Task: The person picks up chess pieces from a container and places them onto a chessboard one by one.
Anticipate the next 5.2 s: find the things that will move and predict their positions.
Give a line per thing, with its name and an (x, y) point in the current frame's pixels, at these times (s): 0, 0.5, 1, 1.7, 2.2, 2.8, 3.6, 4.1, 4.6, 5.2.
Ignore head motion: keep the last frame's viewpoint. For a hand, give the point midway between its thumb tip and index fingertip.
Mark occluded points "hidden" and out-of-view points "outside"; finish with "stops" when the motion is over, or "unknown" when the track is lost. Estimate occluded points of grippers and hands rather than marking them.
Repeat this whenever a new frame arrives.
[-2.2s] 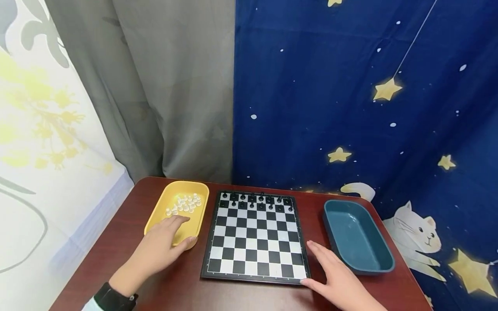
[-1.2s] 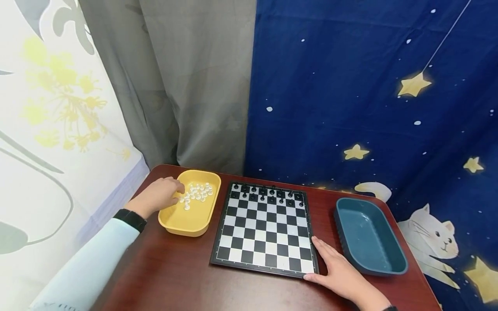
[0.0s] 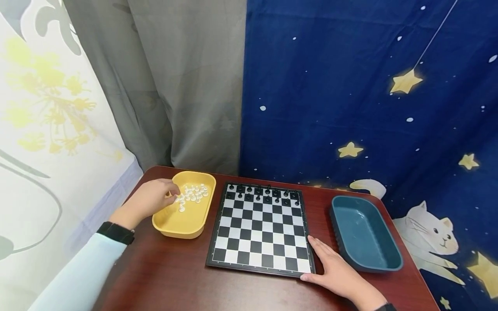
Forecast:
white chess rook: (178, 199) (203, 223) (218, 253) stops
left hand: (181, 198) (208, 221) (224, 251) (225, 253) (225, 253) (221, 242) (184, 198) stops

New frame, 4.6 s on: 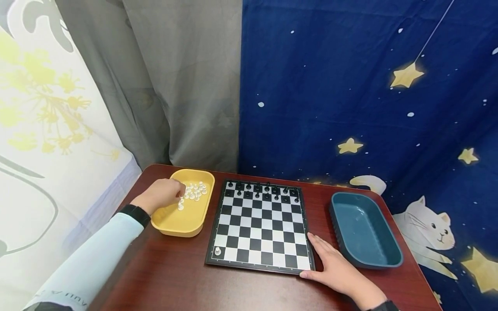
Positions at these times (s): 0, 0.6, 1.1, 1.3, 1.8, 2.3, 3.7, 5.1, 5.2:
white chess knight: hidden (182, 197) (190, 197) (200, 206) (225, 235) (230, 252) stops
left hand: (184, 199) (184, 195) (192, 198) (202, 205) (229, 234) (236, 250) (236, 251) (190, 202) (188, 202)

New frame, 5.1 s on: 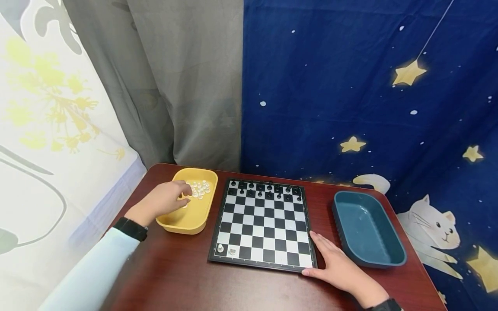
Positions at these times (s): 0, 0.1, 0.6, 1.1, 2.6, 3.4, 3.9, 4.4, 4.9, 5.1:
white chess bishop: (184, 204) (184, 204) (184, 204) (185, 204) (237, 233) (245, 251) stops
left hand: (194, 200) (191, 200) (187, 202) (188, 204) (243, 232) (252, 250) (251, 250) (250, 248) (236, 222) (223, 203)

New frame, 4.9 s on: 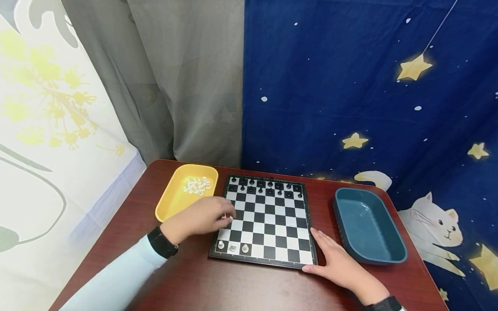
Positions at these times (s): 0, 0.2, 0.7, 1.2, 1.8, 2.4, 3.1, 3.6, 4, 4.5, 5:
white chess queen: hidden hidden hidden hidden (202, 178) (206, 179) (249, 225) (257, 249) stops
left hand: (236, 219) (223, 200) (208, 177) (210, 179) (207, 179) (214, 179) (254, 221) (264, 246) (264, 248) (264, 249) (260, 242)

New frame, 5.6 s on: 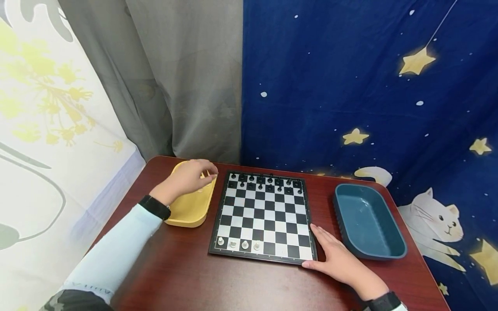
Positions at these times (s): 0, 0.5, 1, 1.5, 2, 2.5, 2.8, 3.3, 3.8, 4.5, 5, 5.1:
white chess king: (208, 181) (208, 181) (208, 181) (208, 181) (208, 175) (233, 184) (255, 202) (271, 232) (270, 245) stops
left hand: (220, 177) (211, 176) (212, 180) (212, 180) (213, 176) (238, 186) (259, 205) (277, 236) (275, 246) (276, 246) (259, 217) (249, 206)

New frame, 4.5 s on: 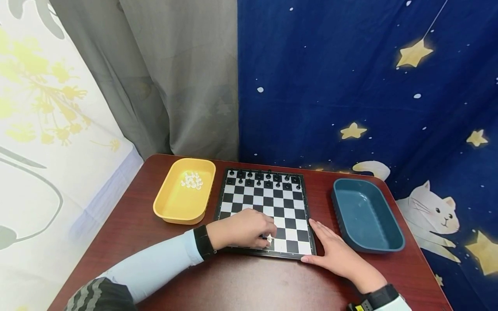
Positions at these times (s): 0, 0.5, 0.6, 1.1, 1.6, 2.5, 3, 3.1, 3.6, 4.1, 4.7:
white chess bishop: hidden hidden hidden hidden hidden (194, 183) (193, 183) (194, 181) (215, 180) (265, 209) (282, 240)
left hand: (275, 242) (258, 214) (247, 203) (200, 174) (191, 175) (196, 182) (197, 181) (197, 179) (220, 179) (268, 210) (286, 238)

